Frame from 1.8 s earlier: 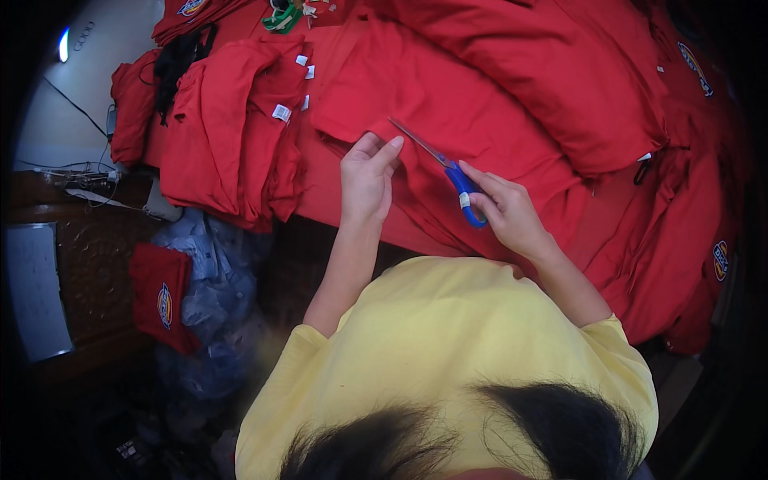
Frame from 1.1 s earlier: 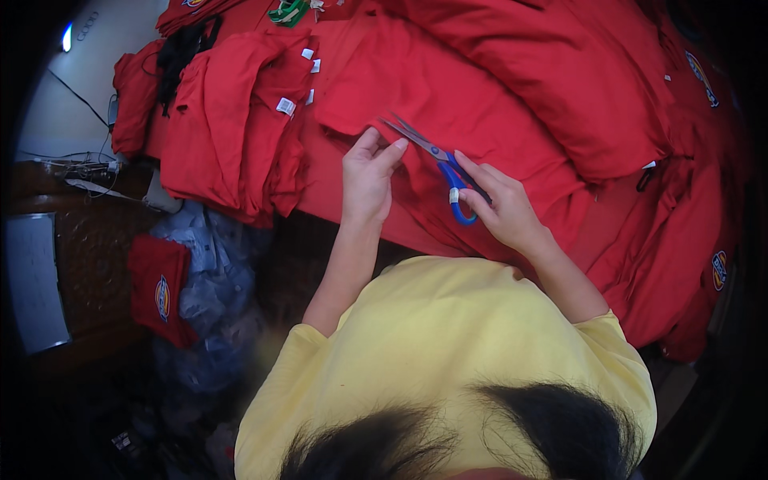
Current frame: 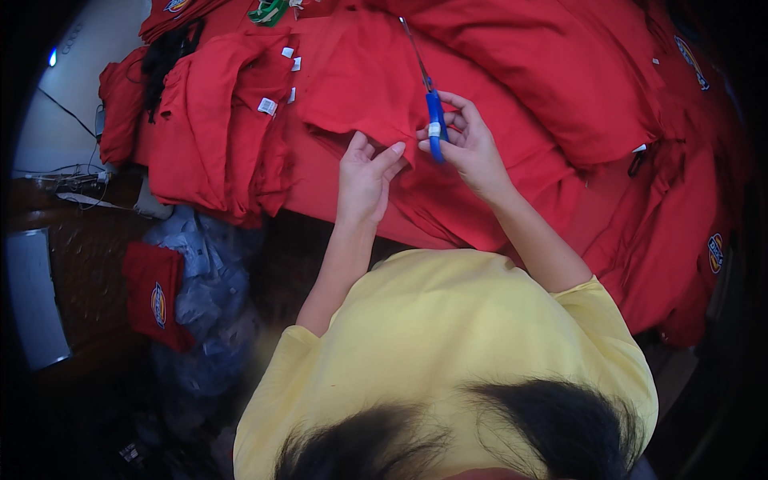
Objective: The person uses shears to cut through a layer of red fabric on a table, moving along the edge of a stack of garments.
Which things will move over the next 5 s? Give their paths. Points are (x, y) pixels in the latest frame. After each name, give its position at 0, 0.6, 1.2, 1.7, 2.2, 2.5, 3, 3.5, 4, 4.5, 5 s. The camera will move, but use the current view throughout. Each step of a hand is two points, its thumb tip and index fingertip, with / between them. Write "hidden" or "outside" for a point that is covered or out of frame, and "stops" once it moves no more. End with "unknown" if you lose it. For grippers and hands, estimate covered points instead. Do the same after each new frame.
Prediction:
blue-handled scissors: (431, 96) (469, 118) (507, 130) (507, 130) (507, 130) (507, 130) (477, 123) (506, 133) stops
red garment: (414, 108) (428, 127) (433, 145) (439, 152) (416, 121) (412, 128) (416, 128) (417, 92) (429, 147) stops
left hand: (400, 142)/(391, 122) (369, 124)/(371, 112) (363, 122)/(372, 116) (356, 122)/(363, 110) (375, 127)/(385, 122) (320, 104)/(333, 99) (343, 109)/(345, 104) (390, 138)/(374, 120) (370, 135)/(355, 113) stops
right hand: (429, 141)/(436, 98) (486, 128)/(487, 123) (385, 113)/(382, 116) (394, 122)/(383, 116) (430, 168)/(440, 163) (455, 172)/(461, 169) (496, 145)/(494, 124) (405, 131)/(407, 124) (390, 121)/(390, 129) (387, 117)/(389, 129) (389, 124)/(388, 130)

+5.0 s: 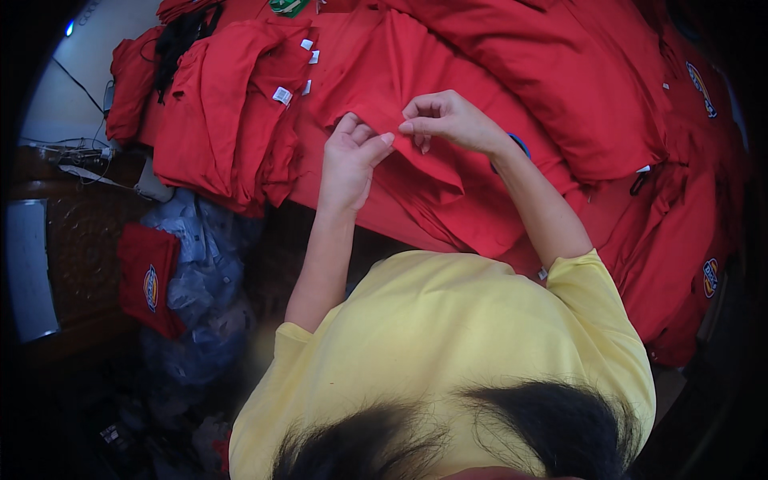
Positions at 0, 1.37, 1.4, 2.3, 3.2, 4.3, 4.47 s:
blue-handled scissors: (517, 143) (538, 191) (540, 194) (555, 245) (703, 105) (551, 246) (555, 228)
red garment: (442, 154) (457, 147) (457, 147) (488, 185) (575, 73) (599, 134) (599, 134)
red garment: hidden hidden hidden hidden (476, 168) (466, 173) (461, 163)
left hand: (388, 135)/(379, 111) (340, 86)/(324, 83) (375, 95)/(362, 85) (475, 256)/(471, 246) (420, 223)/(408, 224) (424, 190)/(403, 198) (418, 188)/(399, 201)
right hand: (405, 124)/(403, 130) (543, 206)/(547, 188) (546, 208)/(550, 190) (543, 267)/(552, 229) (697, 92)/(697, 94) (546, 259)/(548, 231) (553, 244)/(555, 212)

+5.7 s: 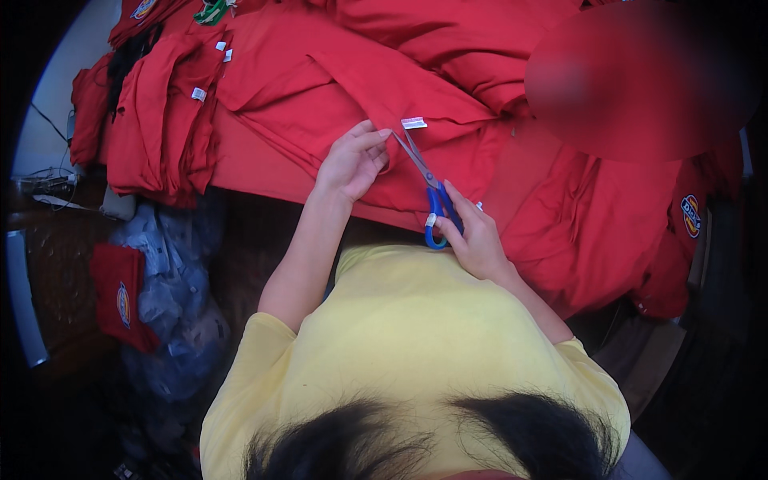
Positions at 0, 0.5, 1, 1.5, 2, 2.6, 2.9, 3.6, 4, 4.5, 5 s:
blue-handled scissors: (433, 187) (432, 179) (436, 180) (431, 181) (422, 186) (413, 191) (411, 186) (433, 196) (425, 194) (421, 190) (414, 185)
left hand: (383, 133)/(383, 120) (389, 137)/(392, 116) (399, 135)/(398, 112) (398, 143)/(394, 111) (386, 145)/(376, 110) (376, 161)/(366, 123) (374, 165)/(368, 128) (357, 137)/(364, 130) (375, 149)/(376, 129) (379, 154)/(373, 128) (367, 155)/(365, 128)
right hand: (439, 221)/(450, 184) (440, 216)/(449, 173) (443, 212)/(447, 173) (444, 213)/(442, 177) (440, 218)/(430, 185) (426, 220)/(420, 184) (427, 217)/(419, 183) (446, 233)/(449, 193) (436, 228)/(440, 187) (439, 226)/(430, 193) (431, 219)/(423, 180)

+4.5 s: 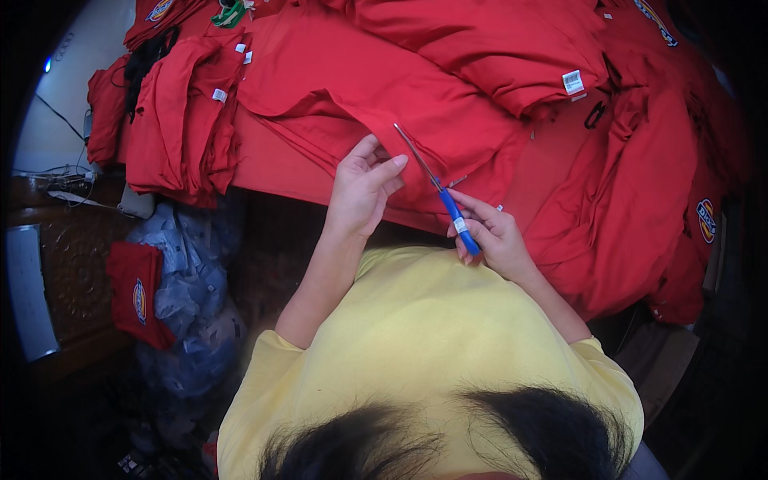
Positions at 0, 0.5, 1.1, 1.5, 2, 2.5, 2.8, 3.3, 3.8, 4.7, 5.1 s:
blue-handled scissors: (443, 193) (436, 188) (425, 175) (419, 166) (408, 157) (389, 143) (391, 132) (441, 119) (420, 147) (433, 190) (435, 192)
red garment: (386, 100) (385, 99) (384, 99) (379, 94) (373, 91) (370, 90) (368, 92) (377, 113) (370, 117) (384, 117) (388, 118)
left hand: (402, 157)/(396, 130) (390, 157)/(388, 131) (369, 142)/(368, 126) (378, 149)/(362, 121) (358, 135)/(349, 108) (342, 127)/(334, 101) (345, 129)/(340, 104) (327, 134)/(327, 130) (360, 141)/(357, 139) (384, 168)/(381, 150) (389, 169)/(383, 148)
right hand: (461, 228)/(451, 196) (453, 222)/(445, 183) (444, 207)/(437, 163) (441, 197)/(432, 165) (427, 179)/(416, 149) (412, 170)/(401, 135) (415, 152)/(401, 134) (448, 149)/(452, 122) (435, 181)/(432, 146) (455, 219)/(446, 179) (460, 217)/(446, 184)

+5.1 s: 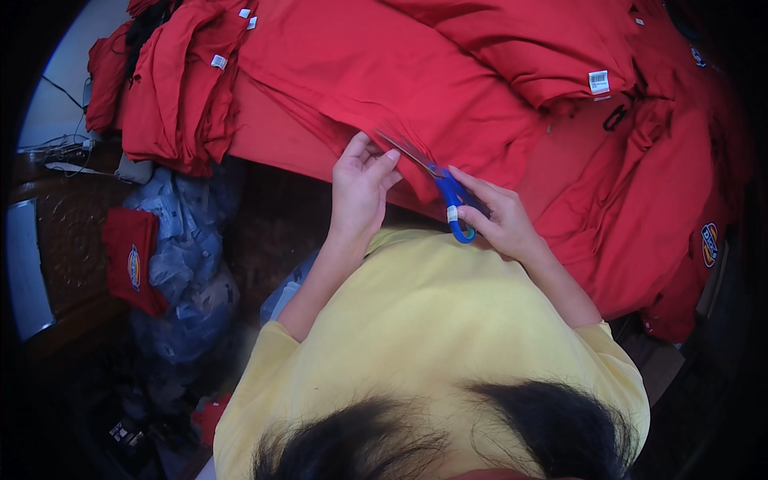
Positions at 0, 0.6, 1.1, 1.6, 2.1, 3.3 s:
blue-handled scissors: (440, 176) (433, 163) (416, 94) (401, 146) (348, 107) (328, 77)
red garment: (396, 94) (394, 92) (370, 92) (371, 86) (353, 66) (341, 37)
left hand: (393, 148)/(388, 126) (394, 147)/(384, 115) (405, 165)/(403, 139) (304, 94)/(313, 88) (302, 93)/(302, 77) (284, 68)/(284, 45)
right hand: (464, 206)/(452, 169) (455, 189)/(446, 154) (419, 146)/(429, 97) (417, 174)/(415, 141) (366, 134)/(362, 96) (348, 104)/(345, 69)

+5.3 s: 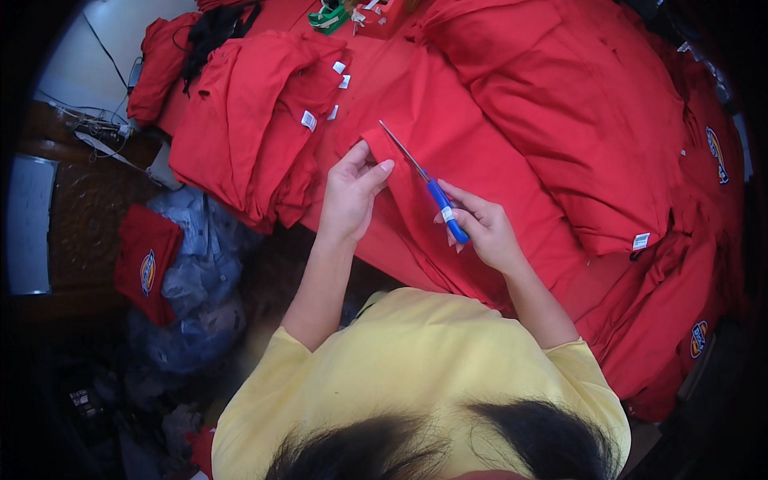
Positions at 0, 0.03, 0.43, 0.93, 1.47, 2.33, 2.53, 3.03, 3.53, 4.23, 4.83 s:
blue-handled scissors: (431, 184) (431, 184) (446, 148) (458, 164) (442, 185) (452, 173) (438, 175) (439, 175) (431, 172) (436, 177) (439, 172)
red garment: (462, 162) (462, 163) (477, 167) (472, 158) (475, 165) (477, 160) (472, 158) (472, 160) (471, 159) (477, 157) (477, 158)
left hand: (390, 164)/(388, 135) (393, 165)/(388, 134) (399, 163)/(384, 127) (397, 168)/(369, 139) (392, 154)/(389, 140) (387, 143)/(381, 126) (380, 140)/(376, 121) (386, 141)/(382, 124) (395, 150)/(389, 128) (399, 155)/(391, 125) (410, 166)/(402, 132)
right hand: (452, 214)/(442, 184) (452, 213)/(443, 181) (440, 190)/(451, 147) (462, 198)/(466, 168) (452, 219)/(455, 179) (461, 208)/(457, 172) (451, 214)/(457, 167) (455, 207)/(452, 169) (445, 207)/(445, 164) (447, 213)/(452, 170) (455, 207)/(454, 167)

